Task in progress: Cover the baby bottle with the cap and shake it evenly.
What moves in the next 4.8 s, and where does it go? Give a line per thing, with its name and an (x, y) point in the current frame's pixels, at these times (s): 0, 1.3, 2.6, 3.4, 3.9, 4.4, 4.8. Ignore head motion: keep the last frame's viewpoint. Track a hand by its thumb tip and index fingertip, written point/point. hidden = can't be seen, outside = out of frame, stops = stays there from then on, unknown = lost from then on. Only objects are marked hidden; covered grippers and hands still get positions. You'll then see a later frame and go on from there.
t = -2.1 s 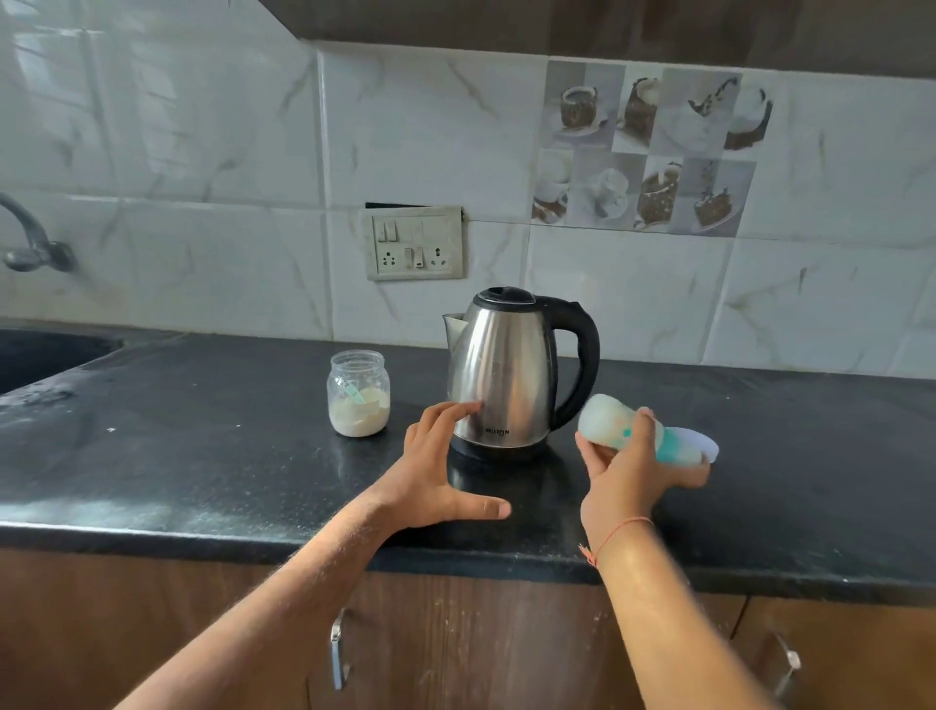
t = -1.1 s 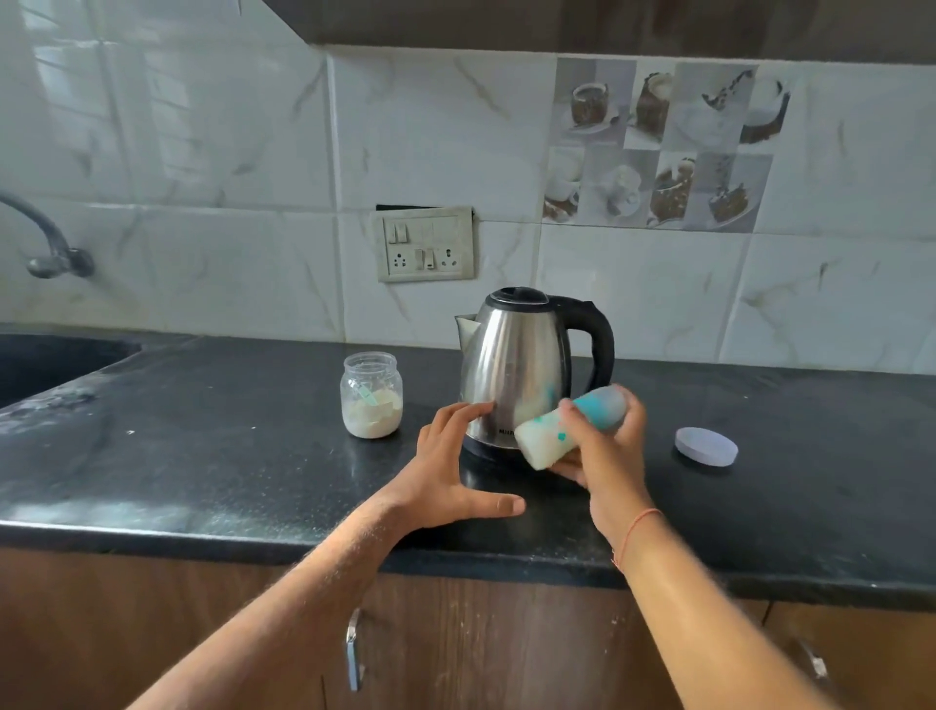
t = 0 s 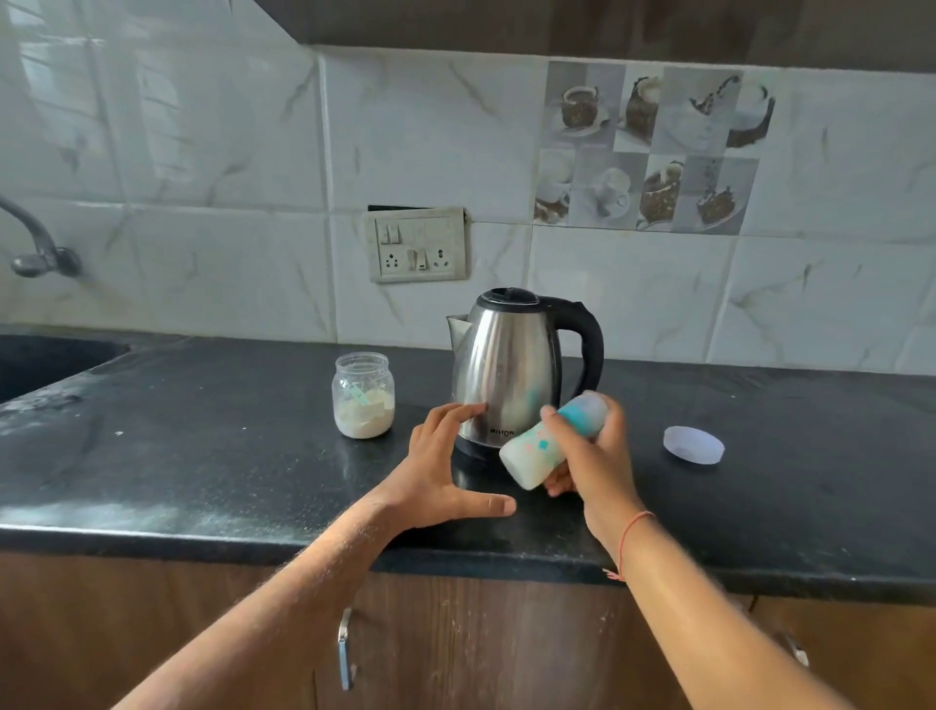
baby bottle with teal collar: (554, 441) (555, 437) (513, 417) (551, 423) (561, 429) (633, 430) (567, 425)
left hand: (511, 508)/(486, 405) (513, 508)/(488, 408) (491, 428)/(486, 480) (465, 419)/(490, 432) stops
right hand: (583, 393)/(602, 405) (588, 394)/(604, 409) (506, 430)/(513, 403) (541, 420)/(619, 379) (556, 419)/(609, 396) (601, 407)/(660, 416) (554, 418)/(616, 388)

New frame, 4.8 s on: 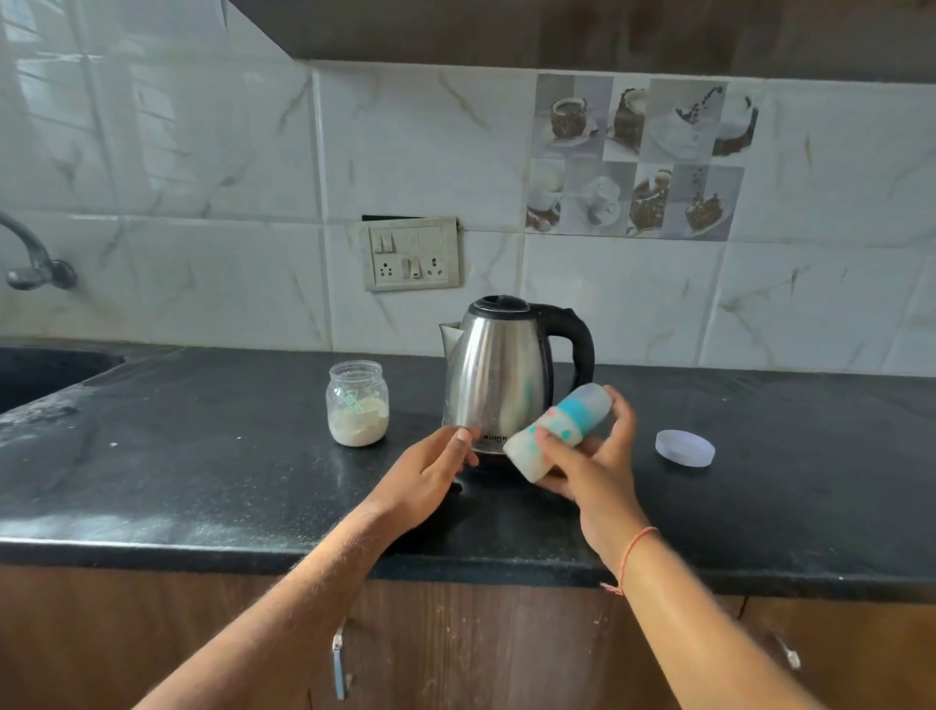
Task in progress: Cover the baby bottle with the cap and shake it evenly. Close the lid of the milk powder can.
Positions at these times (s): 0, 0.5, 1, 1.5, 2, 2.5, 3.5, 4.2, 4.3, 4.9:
baby bottle with teal collar: (559, 430) (511, 443) (488, 450) (530, 451) (621, 431) (635, 412) stops
clear milk powder jar: (357, 405) (357, 405) (357, 405) (357, 405) (357, 405) (357, 405) (357, 405) (376, 407) (387, 411) (455, 453)
pale lavender jar lid: (684, 448) (684, 448) (684, 448) (684, 448) (684, 448) (684, 448) (684, 448) (686, 448) (686, 458) (567, 490)
left hand: (460, 429)/(479, 432) (499, 492)/(492, 448) (497, 499)/(491, 471) (492, 478)/(486, 458) (486, 472)/(484, 457) (487, 471)/(486, 455) (426, 440)/(333, 379) (416, 441)/(356, 400) (423, 449)/(370, 416) (483, 505)/(451, 448)
right hand: (545, 423)/(606, 393) (506, 460)/(549, 377) (485, 475)/(525, 416) (526, 476)/(565, 421) (615, 460)/(641, 425) (618, 438)/(640, 411) (662, 455)/(712, 429) (653, 449)/(698, 428) (650, 460)/(695, 432) (547, 503)/(554, 426)

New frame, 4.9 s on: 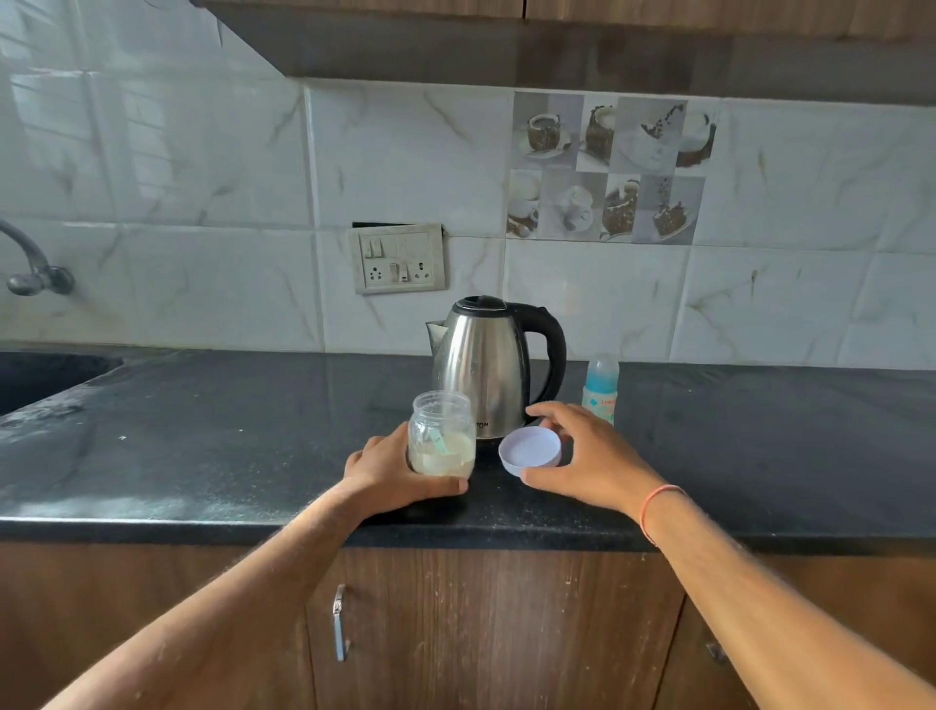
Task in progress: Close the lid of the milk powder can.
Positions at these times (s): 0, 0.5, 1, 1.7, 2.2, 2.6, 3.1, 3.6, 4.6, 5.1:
clear milk powder jar: (442, 438) (458, 439) (460, 442) (461, 442) (461, 442) (461, 442) (460, 442) (459, 440) (412, 430) (370, 401)
pale lavender jar lid: (529, 451) (474, 398) (448, 399) (448, 391) (451, 402) (452, 403) (453, 402) (456, 398) (410, 397) (369, 371)
left hand: (466, 481)/(438, 434) (480, 482)/(462, 426) (479, 478)/(461, 436) (480, 481)/(461, 437) (481, 481)/(463, 437) (481, 479)/(462, 435) (480, 480)/(462, 439) (480, 482)/(462, 438) (437, 466)/(407, 434) (391, 428)/(356, 413)
right hand: (522, 477)/(529, 411) (475, 416)/(472, 357) (452, 416)/(424, 388) (423, 407)/(425, 381) (437, 392)/(444, 384) (441, 390)/(447, 381) (442, 389)/(448, 380) (440, 405)/(442, 383) (535, 421)/(553, 409) (586, 429)/(609, 413)

